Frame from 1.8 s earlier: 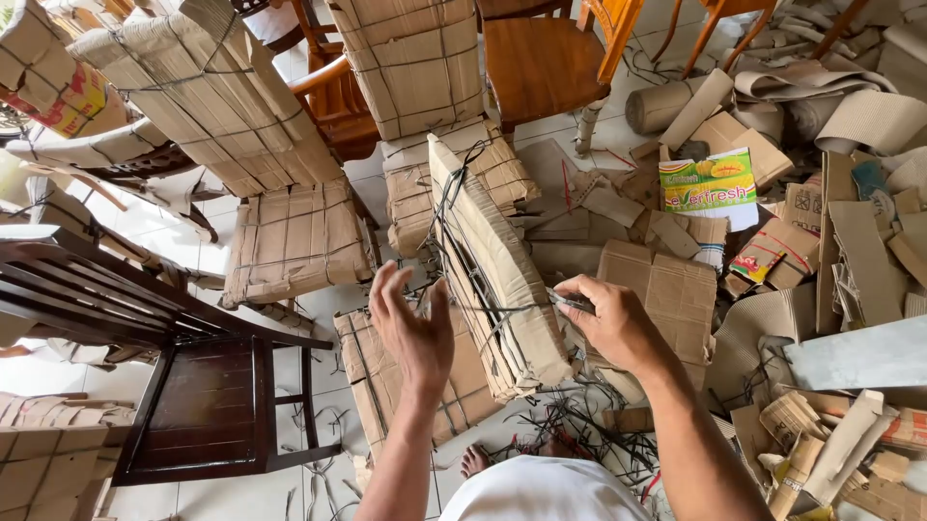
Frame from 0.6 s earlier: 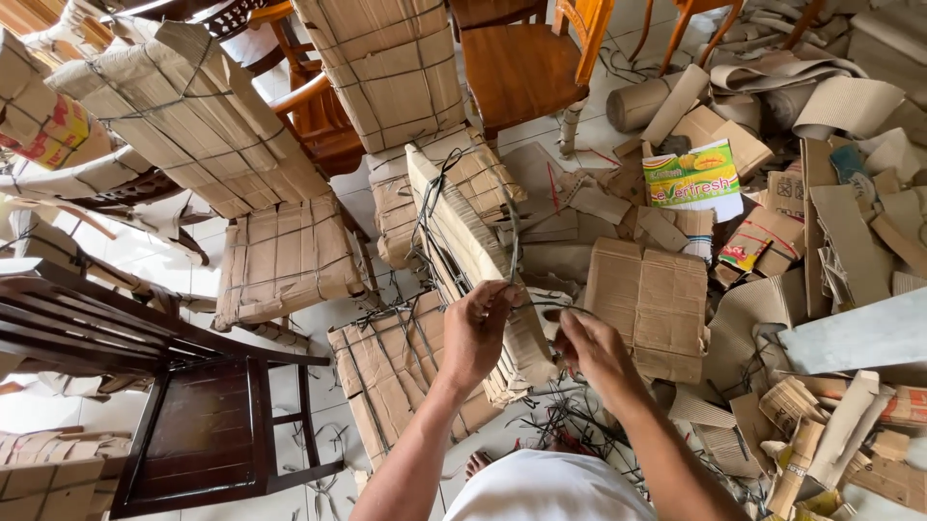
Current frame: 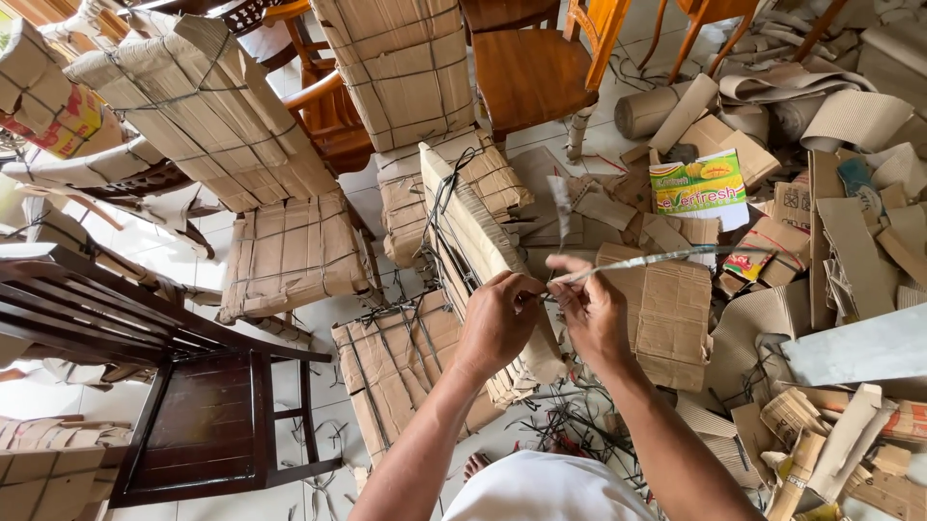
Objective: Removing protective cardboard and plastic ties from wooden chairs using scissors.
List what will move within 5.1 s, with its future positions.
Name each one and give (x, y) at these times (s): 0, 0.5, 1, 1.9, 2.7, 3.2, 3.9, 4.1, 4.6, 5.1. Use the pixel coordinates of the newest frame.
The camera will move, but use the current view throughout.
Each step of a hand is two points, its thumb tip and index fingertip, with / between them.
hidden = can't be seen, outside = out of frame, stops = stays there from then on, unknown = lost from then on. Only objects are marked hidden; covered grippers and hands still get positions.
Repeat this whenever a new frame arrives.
black plastic tie: (568, 279) (539, 291) (538, 291) (530, 295) (531, 294) (538, 297) stops
left hand: (536, 301)/(543, 291) (528, 300)/(527, 290) (526, 302)/(520, 289) (525, 303)/(533, 292) (532, 305)/(533, 299) (512, 310)/(506, 318) (525, 322)/(523, 325) (525, 336)/(523, 337) (507, 295)/(510, 322) (500, 308)/(505, 332)
right hand: (550, 282)/(550, 268) (546, 287)/(554, 281) (548, 296)/(553, 286) (529, 293)/(525, 304) (539, 281)/(537, 304) (566, 292)/(569, 298) (608, 261)/(593, 280) (604, 260)/(590, 279) (611, 239)/(605, 261) (589, 217)/(591, 242)

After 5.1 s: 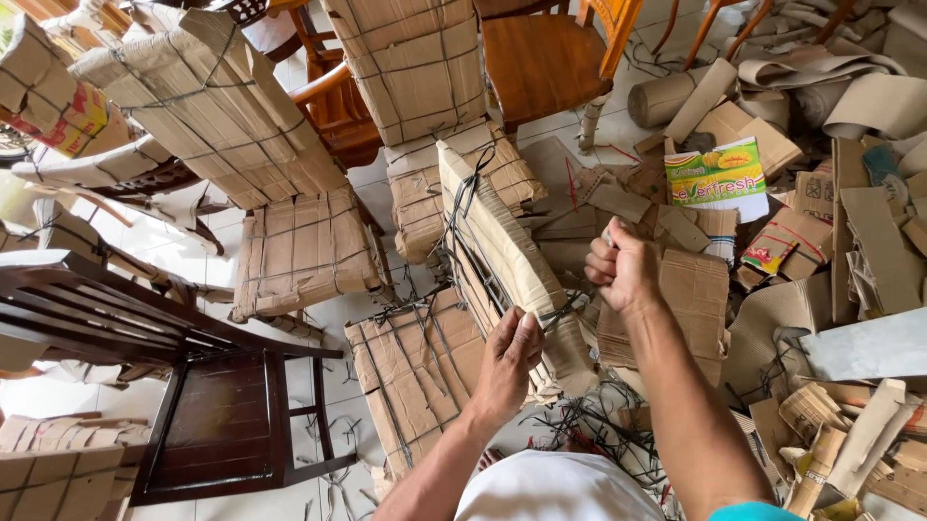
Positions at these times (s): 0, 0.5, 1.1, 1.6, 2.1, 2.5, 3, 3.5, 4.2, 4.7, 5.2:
cardboard-wrapped wooden chair: (469, 304) (469, 304) (469, 330) (490, 342) (484, 347) (495, 332) (504, 350) stops
left hand: (526, 318)/(532, 343) (482, 363)/(495, 369) (484, 475)/(486, 479) outside outside outside outside outside outside outside outside/(502, 509)
right hand: (615, 218)/(617, 245) (587, 306)/(581, 283) (549, 370)/(578, 324) (587, 347)/(610, 314) (566, 344)/(585, 320) (596, 275)/(624, 257) (660, 365)/(694, 330) outside outside outside outside/(547, 515)

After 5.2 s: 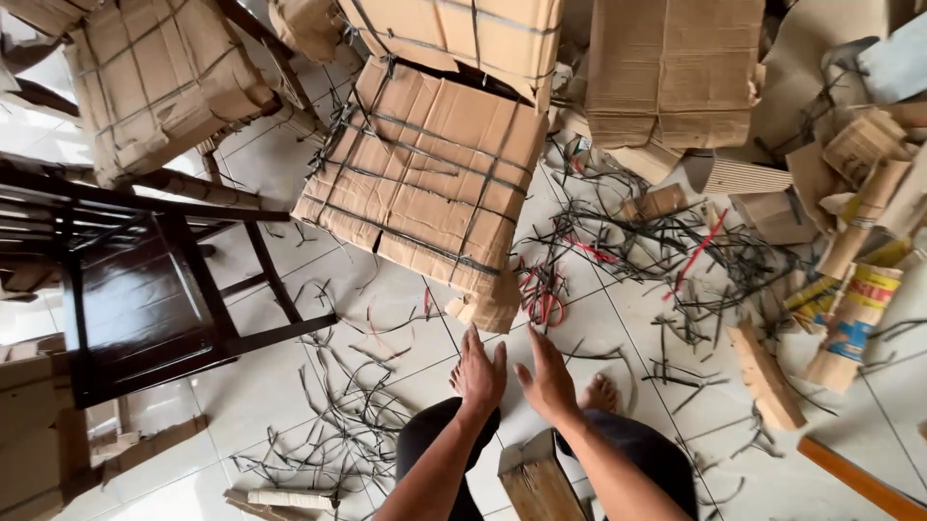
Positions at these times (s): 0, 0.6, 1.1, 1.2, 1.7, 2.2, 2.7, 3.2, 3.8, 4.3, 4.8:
cardboard-wrapped wooden chair: (437, 137) (442, 175) (446, 203) (445, 206) (437, 194) (434, 203) (436, 201) (434, 199) (442, 196) (447, 193) (456, 188)
left hand: (502, 347)/(472, 326) (517, 305)/(496, 279) (529, 310)/(510, 309) (500, 310)/(512, 297) (498, 295)/(510, 288) (494, 300)/(503, 291) (495, 294)/(501, 287) (497, 300)/(505, 288) (534, 304)/(522, 298) (533, 298)/(515, 286) (523, 290)/(531, 277)
right hand: (520, 366)/(529, 323) (507, 307)/(502, 287) (512, 317)/(511, 299) (509, 319)/(508, 292) (532, 287)/(516, 292) (526, 291)/(524, 288) (493, 306)/(517, 277) (502, 305)/(508, 288) (505, 296)/(511, 271) (567, 254)/(572, 235) (607, 240)/(606, 238)

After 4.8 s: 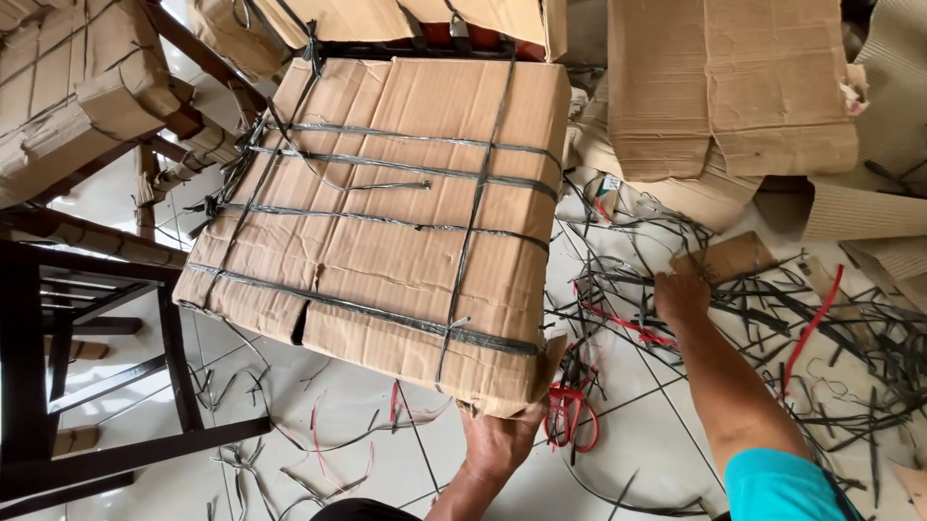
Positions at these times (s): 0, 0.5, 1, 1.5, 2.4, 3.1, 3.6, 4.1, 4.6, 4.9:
cardboard-wrapped wooden chair: (394, 188) (368, 210) (363, 242) stops
black plastic tie: (663, 281) (745, 301) (677, 452) outside (517, 445) (517, 425) (577, 401) (582, 354) (575, 392) (590, 380)
left hand: (538, 382)/(551, 355) (570, 415)/(551, 380) (543, 494)/(497, 459) outside (508, 475)/(491, 406) (482, 403)/(501, 410) (480, 397)/(494, 405) (498, 378)/(513, 368) (498, 360)/(509, 352) (490, 366)/(489, 354)
right hand: (668, 294)/(665, 292) (755, 293)/(755, 291) (754, 453)/(785, 385) outside/(599, 519) (515, 441)/(547, 382) (515, 426)/(540, 379) (706, 403)/(701, 452) (590, 367)/(574, 353) (548, 401)/(525, 399) (594, 385)/(580, 371)

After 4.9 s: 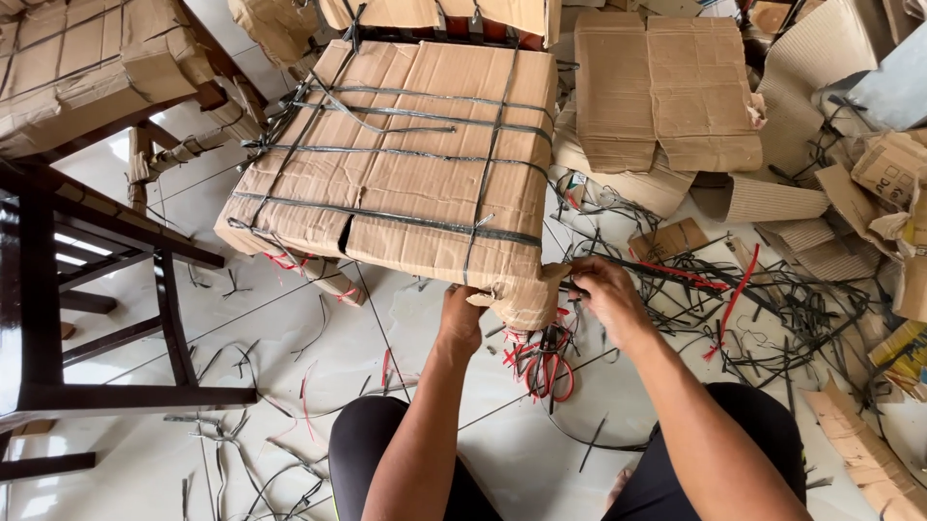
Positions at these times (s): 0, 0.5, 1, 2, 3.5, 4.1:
black plastic tie: (571, 287) (477, 287) (492, 313) (520, 324) (519, 337) (509, 320)
left hand: (486, 290)/(485, 283) (443, 280)/(462, 294) (515, 309)/(529, 328) (520, 296)/(528, 309) (544, 325)/(554, 348) (515, 312)/(522, 330)
right hand: (577, 278)/(565, 271) (517, 305)/(553, 271) (518, 304)/(545, 271) (528, 296)/(540, 257) (535, 309)/(536, 328) (552, 278)/(543, 252)

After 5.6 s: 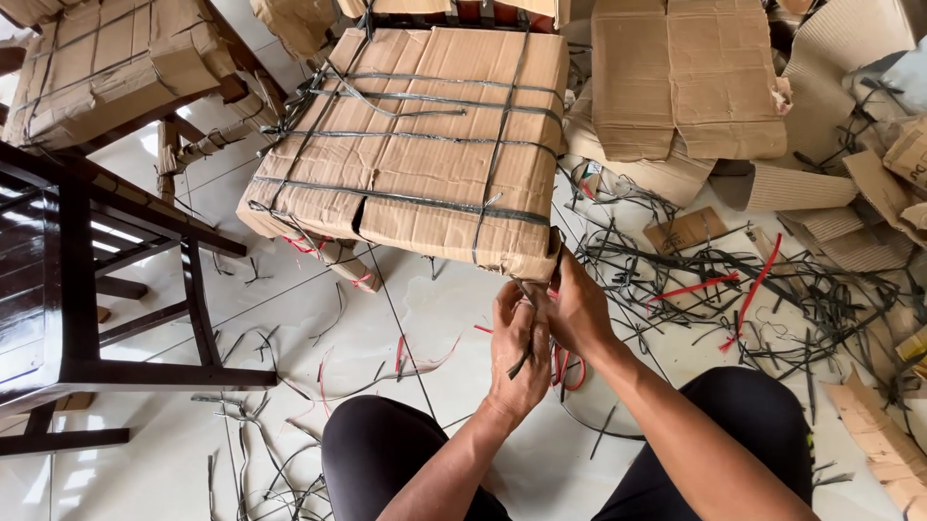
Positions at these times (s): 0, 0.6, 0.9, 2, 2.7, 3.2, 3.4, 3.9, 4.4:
black plastic tie: (527, 316) (531, 318) (532, 315) (543, 304) (546, 334) (560, 320) (563, 316) (551, 318) (555, 316)
left hand: (543, 308)/(540, 325) (548, 304)/(557, 324) (541, 303)/(554, 315) (547, 306)/(553, 320) (560, 329)/(560, 330) (560, 326)/(559, 310) (547, 315)/(545, 303) (546, 311)/(551, 312) (556, 313)/(556, 314)
right hand: (528, 286)/(548, 251) (556, 344)/(555, 344) (566, 323)/(561, 331) (572, 266)/(567, 258) (542, 354)/(534, 328) (569, 313)/(569, 309) (580, 303)/(583, 298) (556, 306)/(558, 310) (565, 282)/(562, 288)

